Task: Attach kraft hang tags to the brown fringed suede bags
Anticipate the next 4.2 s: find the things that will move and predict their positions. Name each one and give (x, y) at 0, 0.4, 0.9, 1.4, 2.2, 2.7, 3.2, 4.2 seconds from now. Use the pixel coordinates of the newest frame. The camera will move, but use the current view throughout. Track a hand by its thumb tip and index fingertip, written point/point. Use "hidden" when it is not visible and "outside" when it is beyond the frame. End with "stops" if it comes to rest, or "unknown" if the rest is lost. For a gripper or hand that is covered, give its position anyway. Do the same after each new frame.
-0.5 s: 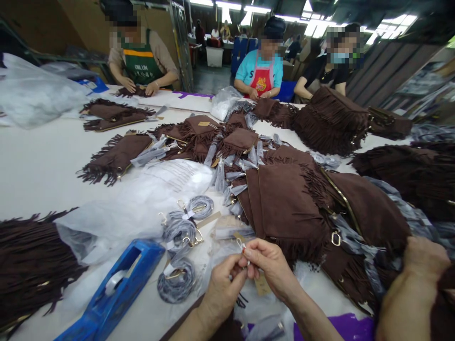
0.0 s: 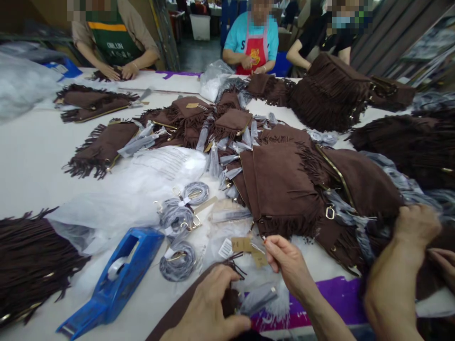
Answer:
brown fringed suede bag: (199, 308) (196, 312) (219, 321) (220, 317) (218, 316) (230, 306) (243, 295) (214, 310)
kraft hang tag: (243, 245) (246, 259) (243, 257) (240, 256) (241, 258) (247, 257) (253, 256) (242, 258)
left hand: (242, 315)/(242, 286) (224, 300)/(233, 289) (222, 289)/(230, 289) (221, 285)/(226, 280) (222, 277)/(224, 273) unknown
right hand: (267, 241)/(266, 250) (253, 268)/(251, 277) (231, 284)/(229, 282) (231, 277)/(234, 285) (229, 281)/(220, 276) (442, 252)/(425, 243) (266, 276)/(261, 271) (234, 280)/(227, 290)

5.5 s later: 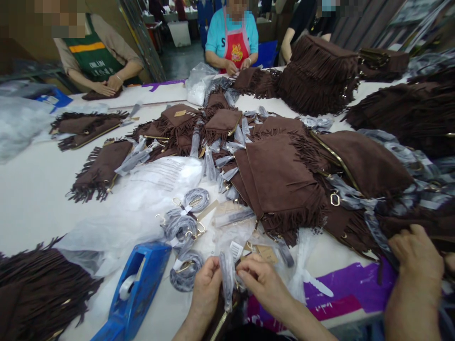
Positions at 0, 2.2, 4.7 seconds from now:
brown fringed suede bag: (229, 324) (229, 305) hidden
left hand: (227, 265)/(226, 270) (240, 272)/(234, 275) unknown

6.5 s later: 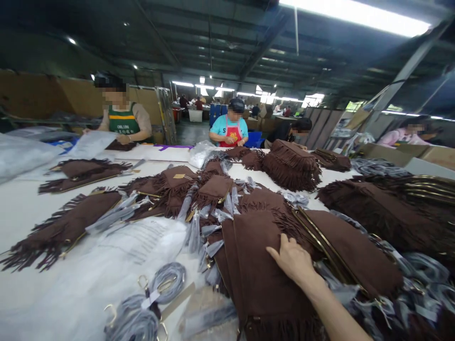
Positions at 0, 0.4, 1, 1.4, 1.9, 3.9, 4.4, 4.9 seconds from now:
brown fringed suede bag: (269, 265) (259, 286) outside hidden outside hidden outside outside
right hand: (277, 247)/(284, 240) (260, 254)/(260, 248) outside unknown

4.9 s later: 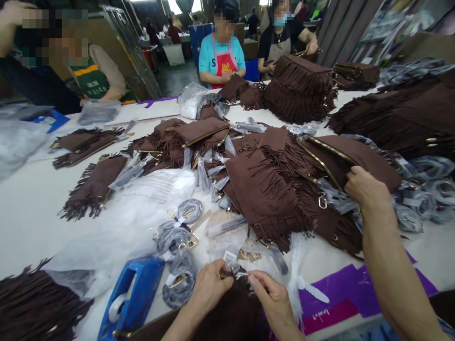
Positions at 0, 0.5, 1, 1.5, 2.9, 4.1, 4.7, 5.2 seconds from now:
brown fringed suede bag: (213, 317) (214, 322) (210, 328) (204, 333) (200, 339) (191, 339) stops
left hand: (226, 280)/(227, 279) (224, 290)/(224, 290) (225, 294)/(229, 289) (225, 296)/(231, 288) (227, 289)/(228, 294) (204, 274)/(207, 282) (219, 284)/(219, 282) (219, 279)/(220, 286)
right hand: (249, 278)/(245, 279) (245, 279)/(242, 280) (240, 284)/(238, 289) (237, 285)/(237, 294) (293, 264)/(293, 278) (229, 283)/(223, 291) (224, 275)/(226, 283) (230, 269)/(229, 278)

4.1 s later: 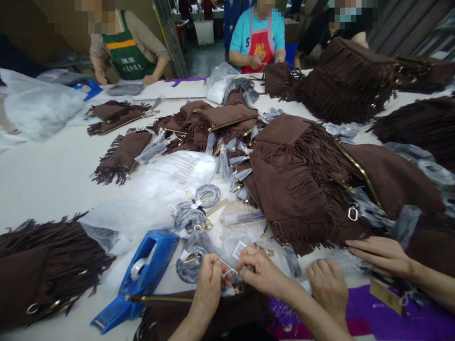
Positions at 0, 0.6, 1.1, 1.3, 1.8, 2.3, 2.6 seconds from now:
kraft hang tag: hidden hidden hidden hidden hidden (243, 293) (237, 282)
left hand: (220, 258)/(221, 266) (234, 271)/(233, 269) (234, 266)/(234, 273) (228, 263)/(231, 267) (230, 254)/(230, 262) (237, 281)/(233, 273) (237, 313)/(248, 302)
right hand: (243, 272)/(236, 278) (239, 264)/(240, 272) (246, 260)/(244, 267) (263, 275)/(254, 269) (255, 288)/(253, 287) (248, 286)/(251, 291) (247, 285)/(249, 291)

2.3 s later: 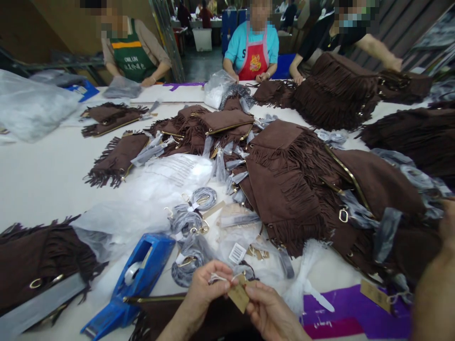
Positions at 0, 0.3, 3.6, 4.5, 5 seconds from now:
brown fringed suede bag: (284, 199) (284, 199) (189, 262) (230, 282) (233, 284)
kraft hang tag: (239, 295) (233, 284) hidden hidden hidden
left hand: (233, 282)/(229, 275) (233, 314)/(243, 303) (186, 246)/(191, 224) (222, 302)/(230, 274) (226, 290)/(224, 271)
right hand: (243, 288)/(246, 293) (242, 286)/(244, 292) (217, 295)/(206, 291) (263, 267)/(265, 273) (270, 281)/(274, 284)

